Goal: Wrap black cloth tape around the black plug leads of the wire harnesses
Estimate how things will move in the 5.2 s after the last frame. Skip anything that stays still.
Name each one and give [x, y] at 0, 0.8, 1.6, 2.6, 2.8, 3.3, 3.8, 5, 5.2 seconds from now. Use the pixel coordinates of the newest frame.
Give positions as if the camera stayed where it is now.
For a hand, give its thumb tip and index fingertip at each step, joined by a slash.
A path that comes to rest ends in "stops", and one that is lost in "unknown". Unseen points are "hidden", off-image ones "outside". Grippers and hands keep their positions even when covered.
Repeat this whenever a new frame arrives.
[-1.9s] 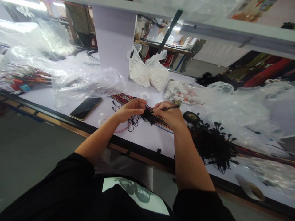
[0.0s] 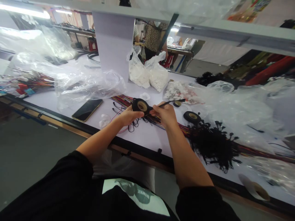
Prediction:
black cloth tape roll: [141, 107] [142, 101] [138, 104] [147, 116] [146, 117] [144, 115] [144, 119] [140, 104] [139, 102]
wire harness black plug lead: [165, 103] [162, 104] [164, 104] [160, 105] [149, 101] [145, 98] [158, 103] [161, 108] [164, 107]
left hand: [145, 114]/[145, 108] [144, 109]/[142, 110] [144, 109]/[146, 109] [145, 114]/[143, 113] [144, 111]/[141, 113] [143, 109]/[140, 110] [143, 114]/[141, 112] [142, 109]/[138, 109] [141, 110]/[141, 109]
right hand: [151, 105]/[155, 107] [146, 106]/[149, 107] [147, 107]/[151, 110] [145, 105]/[148, 109] [144, 107]/[145, 107] [144, 113]/[141, 111] [144, 107]/[144, 110] [144, 107]/[146, 109] [145, 106]/[148, 109]

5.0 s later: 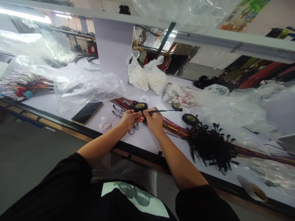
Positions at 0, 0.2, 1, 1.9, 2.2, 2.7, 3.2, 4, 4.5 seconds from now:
black cloth tape roll: [140, 107] [139, 105] [147, 121] [140, 115] [141, 117] [134, 123] [125, 129] [149, 128] [149, 128]
wire harness black plug lead: [160, 111] [164, 110] [165, 108] [146, 99] [143, 98] [145, 101] [122, 98] [171, 112] hidden
left hand: [142, 112]/[138, 112] [141, 113]/[141, 112] [146, 116]/[144, 113] [138, 109]/[139, 110] [140, 111]/[140, 114] [141, 114]/[139, 117] [130, 105]/[131, 108] [150, 120]/[146, 123] [132, 105]/[134, 106]
right hand: [144, 110]/[146, 112] [145, 109]/[147, 111] [144, 111]/[147, 113] [139, 113]/[137, 113] [140, 112]/[140, 115] [140, 116]/[141, 118] [126, 132]/[126, 134] [158, 113]/[156, 116] unknown

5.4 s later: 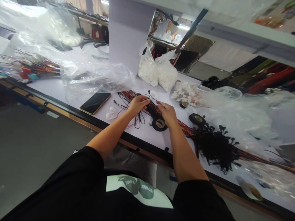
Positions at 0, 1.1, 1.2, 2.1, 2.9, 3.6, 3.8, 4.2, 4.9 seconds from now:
black cloth tape roll: [159, 123] [159, 123] [159, 123] [159, 123] [159, 123] [157, 113] [157, 113] [159, 113] [165, 103]
wire harness black plug lead: [153, 101] [151, 102] [150, 101] [159, 102] [158, 105] [157, 103] [160, 103] [161, 105] [162, 110]
left hand: [148, 100]/[148, 100] [151, 104]/[150, 106] [150, 104]/[150, 106] [151, 101]/[150, 96] [154, 109]/[153, 109] [153, 107]/[153, 105] [152, 109]/[154, 106] [157, 108]/[156, 108] [159, 111]/[154, 112]
right hand: [158, 103]/[155, 101] [154, 102]/[152, 100] [152, 103]/[151, 100] [170, 96]/[166, 97] [167, 96]/[164, 101] [157, 113]/[154, 113] [157, 112]/[154, 113] [157, 112]/[155, 112] [161, 111]/[156, 107]

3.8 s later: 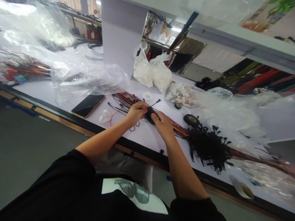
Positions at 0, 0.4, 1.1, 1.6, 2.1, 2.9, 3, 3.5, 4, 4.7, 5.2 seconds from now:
black cloth tape roll: [150, 115] [152, 115] [158, 105] [150, 109] [154, 111] [160, 119] [158, 113] [152, 112] [161, 118] [151, 128] [152, 125]
wire harness black plug lead: [153, 104] [155, 107] [156, 112] [160, 113] [159, 116] [165, 118] [163, 117] [162, 120] [171, 117] [166, 118] [166, 118]
left hand: [146, 111]/[148, 108] [151, 110]/[150, 110] [153, 113]/[148, 114] [154, 114]/[149, 113] [153, 117]/[150, 117] [155, 126]/[153, 119] [154, 119]/[150, 116] [158, 111]/[154, 114] [158, 127]/[152, 121] [156, 117]/[154, 120] [152, 119]/[152, 118]
right hand: [151, 114]/[149, 115] [151, 114]/[149, 114] [155, 112]/[150, 109] [159, 111]/[154, 111] [154, 113]/[154, 115] [160, 115]/[160, 117] [159, 114]/[159, 117] [156, 116]/[157, 118] [161, 114]/[163, 117] [158, 114]/[160, 117] [159, 113]/[161, 120]

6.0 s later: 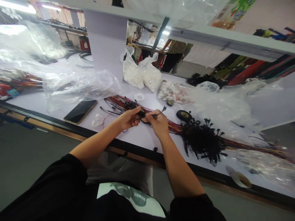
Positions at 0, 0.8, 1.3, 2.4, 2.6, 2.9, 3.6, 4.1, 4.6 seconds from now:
black cloth tape roll: [142, 114] [145, 121] [143, 107] [143, 113] [144, 107] [139, 109] [144, 119] [143, 109] [139, 112]
wire harness black plug lead: [156, 115] [157, 115] [162, 117] [158, 114] [163, 116] [163, 114] [163, 114] [165, 114] [161, 112]
left hand: [143, 108]/[142, 113] [142, 119]/[142, 118] [143, 113]/[141, 110] [143, 116]/[142, 118] [145, 115]/[142, 109] [146, 112]/[144, 112] [145, 120]/[140, 119] [147, 115]/[141, 115] [143, 109]/[144, 113]

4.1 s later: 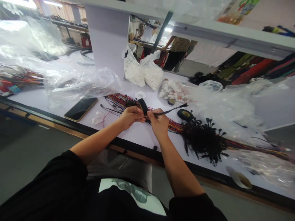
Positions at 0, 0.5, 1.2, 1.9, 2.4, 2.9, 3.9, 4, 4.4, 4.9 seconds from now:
black cloth tape roll: [143, 107] [140, 111] [143, 127] [145, 123] [146, 116] [142, 118] [147, 118] [149, 118] [152, 117] [156, 116]
wire harness black plug lead: [166, 112] [162, 111] [166, 112] [162, 113] [149, 101] [142, 103] [144, 104] [144, 104] [151, 105] hidden
left hand: [148, 113]/[142, 113] [144, 108]/[144, 111] [146, 119]/[145, 115] [143, 115]/[143, 116] [142, 115]/[140, 117] [140, 120]/[137, 122] [141, 121]/[138, 123] [141, 121]/[138, 124] [144, 122]/[141, 125] unknown
right hand: [148, 110]/[150, 114] [146, 112]/[148, 116] [148, 111]/[150, 115] [144, 113]/[146, 116] [142, 116]/[141, 112] [141, 119]/[139, 114] [147, 120]/[146, 113] [147, 120]/[146, 113] [143, 112]/[148, 118] [201, 114]/[205, 106]

